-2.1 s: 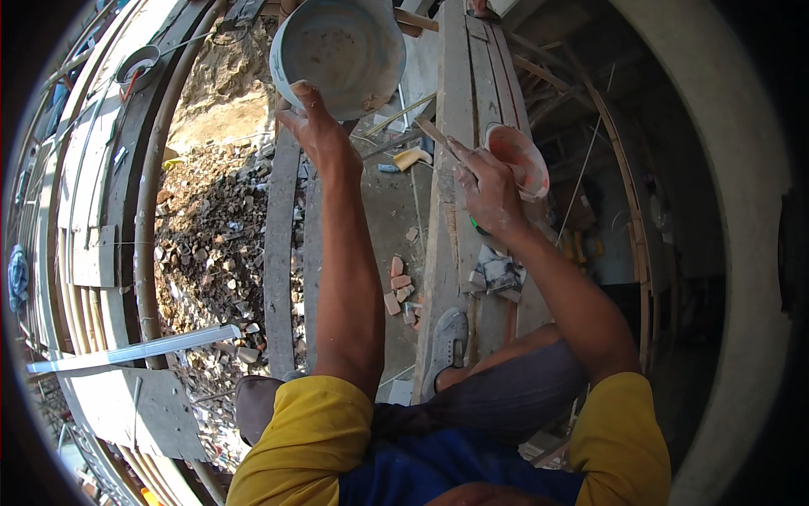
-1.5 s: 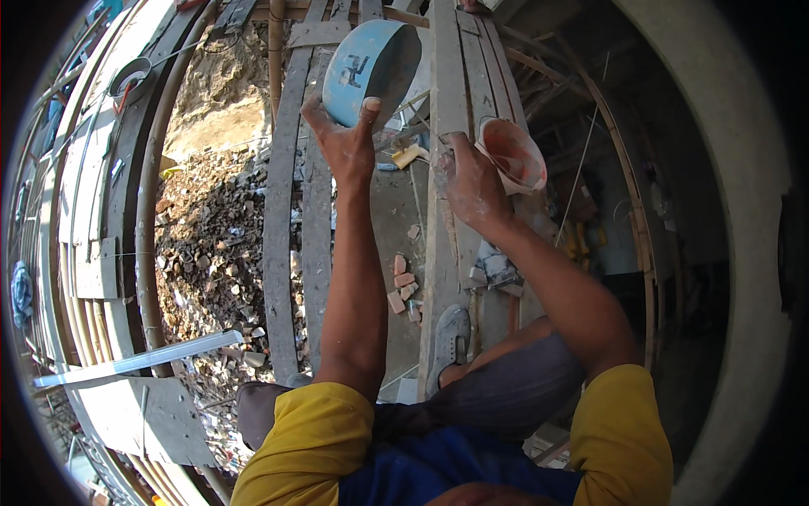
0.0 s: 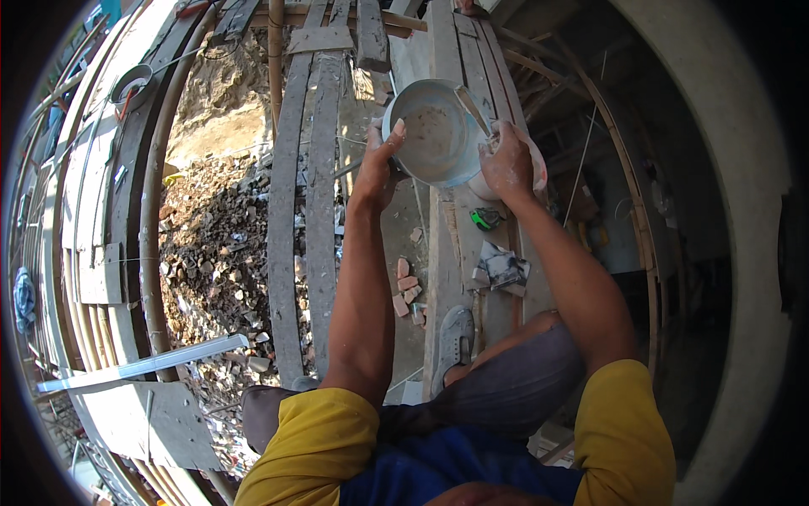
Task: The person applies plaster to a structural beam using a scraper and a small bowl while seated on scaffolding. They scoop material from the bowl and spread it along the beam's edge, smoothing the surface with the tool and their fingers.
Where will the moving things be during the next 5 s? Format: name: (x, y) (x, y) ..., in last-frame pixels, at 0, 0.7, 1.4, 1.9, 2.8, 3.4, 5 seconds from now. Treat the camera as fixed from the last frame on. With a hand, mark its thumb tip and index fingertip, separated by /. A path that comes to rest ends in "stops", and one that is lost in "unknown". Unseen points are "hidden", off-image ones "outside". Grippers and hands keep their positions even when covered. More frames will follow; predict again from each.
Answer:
narrow metal scraper: (478, 118) (428, 157) (432, 140) (424, 138) (436, 139) (448, 129) hidden
left hand: (397, 122)/(396, 118) (411, 128)/(406, 126) (418, 133)/(414, 128) (417, 137)/(411, 129) (406, 125)/(418, 125) (418, 129)/(417, 122) (414, 126)/(410, 119)
right hand: (484, 146)/(494, 128) (432, 167)/(429, 147) (440, 148)/(437, 138) (433, 150)/(428, 138) (438, 158)/(434, 139) (448, 139)/(449, 125) (438, 147)/(438, 133)

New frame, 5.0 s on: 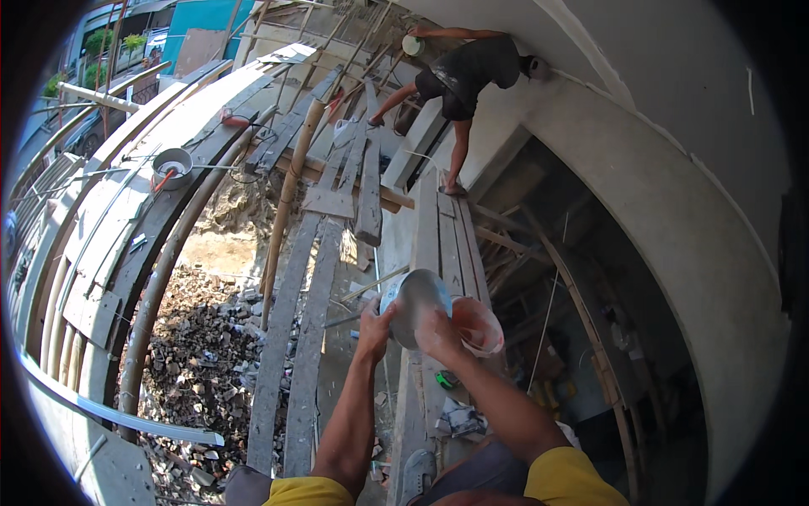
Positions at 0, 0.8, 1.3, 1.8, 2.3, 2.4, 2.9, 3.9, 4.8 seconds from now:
narrow metal scraper: hidden (405, 317) (396, 328) (420, 306) (410, 311) (425, 299) (421, 304) (411, 309) (394, 321)
left hand: (397, 301)/(393, 294) (402, 307)/(391, 295) (387, 298)/(385, 294) (402, 308)/(398, 294) (403, 313)/(397, 295) (406, 312)/(397, 292) (404, 313)/(392, 292) (398, 305)/(388, 286) (377, 297)/(380, 292)
right hand: (413, 318)/(413, 307) (409, 323)/(408, 312) (399, 334)/(394, 326) (415, 317)/(415, 305) (414, 315)/(414, 305) (419, 311)/(420, 301) (419, 310)/(419, 298) (413, 316)/(413, 300) (404, 333)/(399, 314)

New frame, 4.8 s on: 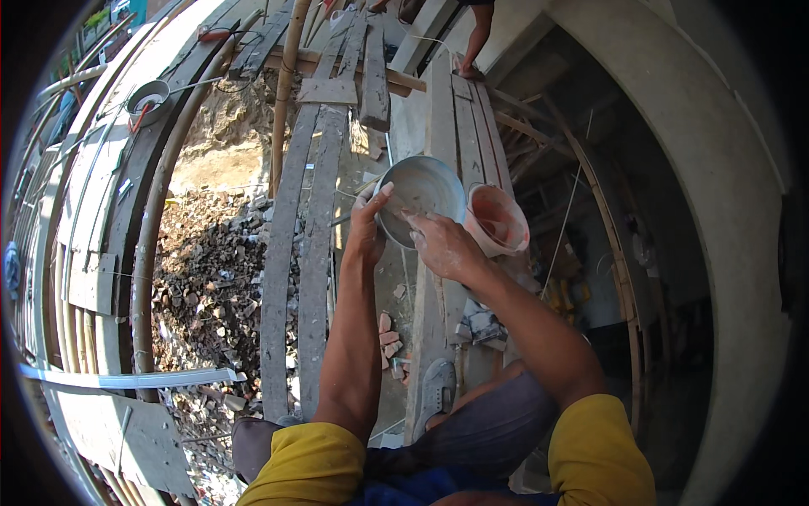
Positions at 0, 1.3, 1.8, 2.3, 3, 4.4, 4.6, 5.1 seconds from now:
light blue bowl: (420, 201) (437, 197) (431, 198) (426, 200) (430, 201) (429, 198) (418, 201) (425, 204)
narrow metal scraper: (407, 215) (446, 189) (428, 194) (422, 202) (432, 194) (415, 209) (401, 220) (412, 207)
left hand: (386, 187)/(390, 180) (419, 225)/(407, 186) (396, 192)/(404, 185) (407, 197)/(405, 184) (405, 198)/(406, 186) (396, 202)/(402, 191) (383, 191)/(395, 189) (404, 202)/(405, 193)
right hand: (420, 230)/(413, 207) (444, 204)/(442, 188) (426, 217)/(422, 197) (428, 214)/(427, 196) (429, 214)/(427, 191) (422, 225)/(418, 203) (414, 236)/(404, 213) (420, 224)/(416, 204)

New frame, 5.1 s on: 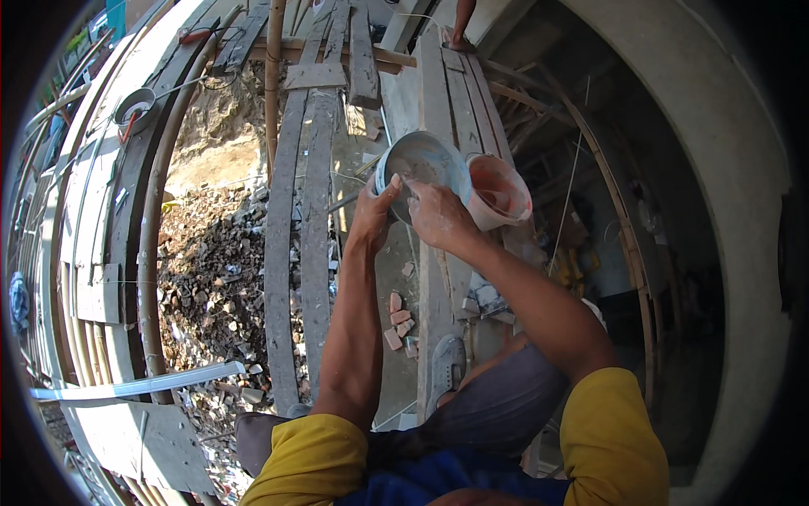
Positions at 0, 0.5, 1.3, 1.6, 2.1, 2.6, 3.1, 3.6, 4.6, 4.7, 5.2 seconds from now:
light blue bowl: (422, 177) (429, 174) (423, 172) (428, 176) (424, 174) (422, 173) (423, 171) (396, 157) (356, 138) (347, 141) (351, 148)
narrow metal scraper: (408, 181) (430, 169) (402, 185) (419, 173) (418, 169) (407, 183) (436, 158) (435, 149) (411, 175) (405, 178) (422, 174)
left hand: (399, 176)/(401, 167) (407, 176)/(404, 166) (379, 173)/(391, 166) (394, 169)/(401, 164) (402, 173)/(401, 164) (404, 179)/(401, 165) (399, 171)/(390, 159) (391, 156)/(364, 145) (330, 139)/(329, 142) (315, 143)/(321, 146) (306, 161)/(335, 150)
right hand: (418, 198)/(413, 178) (425, 186)/(421, 165) (415, 208)/(409, 187) (423, 195)/(418, 172) (425, 185)/(421, 165) (419, 186)/(418, 170) (438, 171)/(440, 156) (456, 180)/(459, 161) (440, 201)/(423, 173) (437, 205)/(415, 176) (456, 190)/(427, 170)

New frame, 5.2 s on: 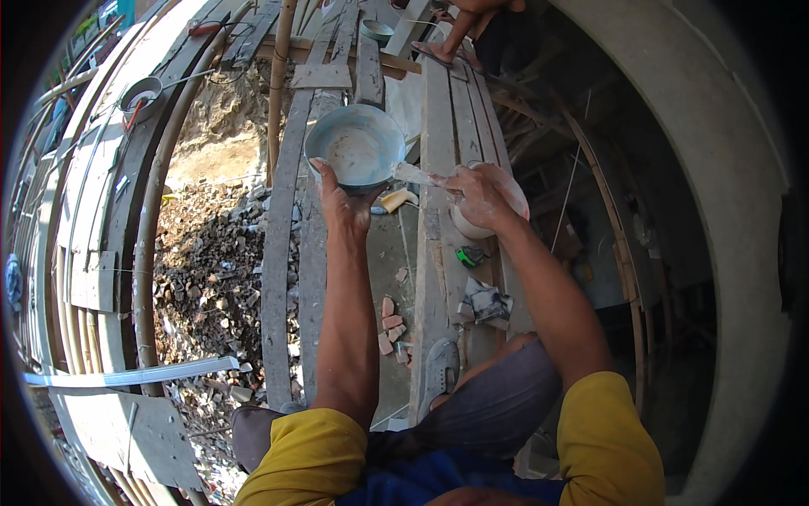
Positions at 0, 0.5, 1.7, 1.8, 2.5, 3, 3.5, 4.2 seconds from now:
light blue bowl: (355, 149) (353, 160) (342, 93) (364, 108) (407, 132) (401, 128) (375, 115) (396, 123)
narrow metal scraper: (423, 178) (423, 177) (436, 165) (437, 164) (434, 154) (401, 198) (422, 156) (441, 138)
left hand: (311, 160)/(338, 151) (309, 180)/(341, 164) (326, 116)/(303, 106) (359, 127)/(316, 111) (400, 175)/(364, 117) (386, 174)/(355, 115) (352, 158)/(324, 109) (382, 166)/(347, 110)
right hand: (456, 195)/(429, 174) (456, 191)/(427, 174) (454, 206)/(459, 211) (449, 191)/(457, 187) (452, 176)/(459, 162) (414, 207)/(411, 223) (430, 192)/(439, 182) (451, 165)/(458, 160)

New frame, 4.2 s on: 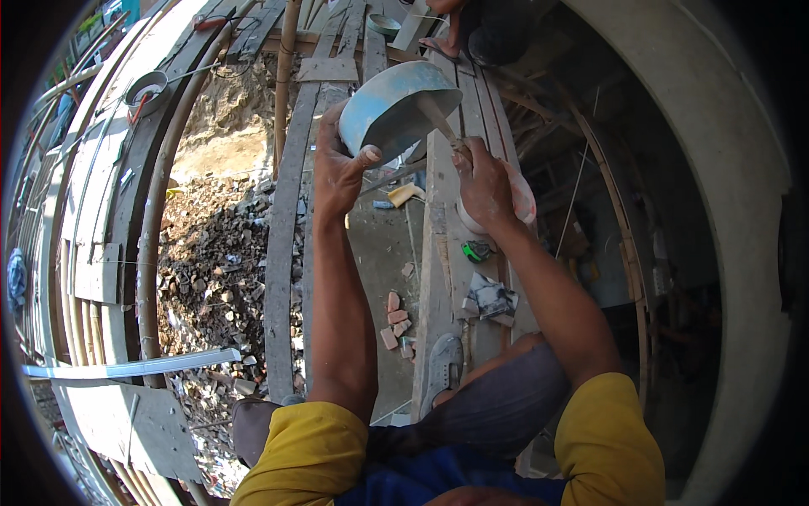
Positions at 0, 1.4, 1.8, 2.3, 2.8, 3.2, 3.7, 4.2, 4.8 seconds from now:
light blue bowl: (399, 114) (405, 184) (420, 234) (416, 203) (419, 211) stops
narrow metal scraper: (446, 130) (455, 177) (444, 186) (412, 226) (408, 220) (422, 203) (417, 211) (416, 209) (432, 205)
left hand: (384, 156)/(350, 101) (366, 180)/(369, 181) (399, 203)/(399, 205) (401, 198)/(392, 195) (408, 211)/(394, 202) (412, 213)/(394, 201) (413, 218)/(394, 204) (416, 214)/(398, 203) (415, 214)/(390, 200)
right hand: (456, 157)/(463, 152) (444, 196)/(451, 195) (453, 210)/(460, 201) (426, 243)/(414, 220) (424, 227)/(416, 207) (425, 224)/(419, 204) (424, 223)/(419, 208) (425, 225)/(423, 204) (428, 224)/(426, 213)

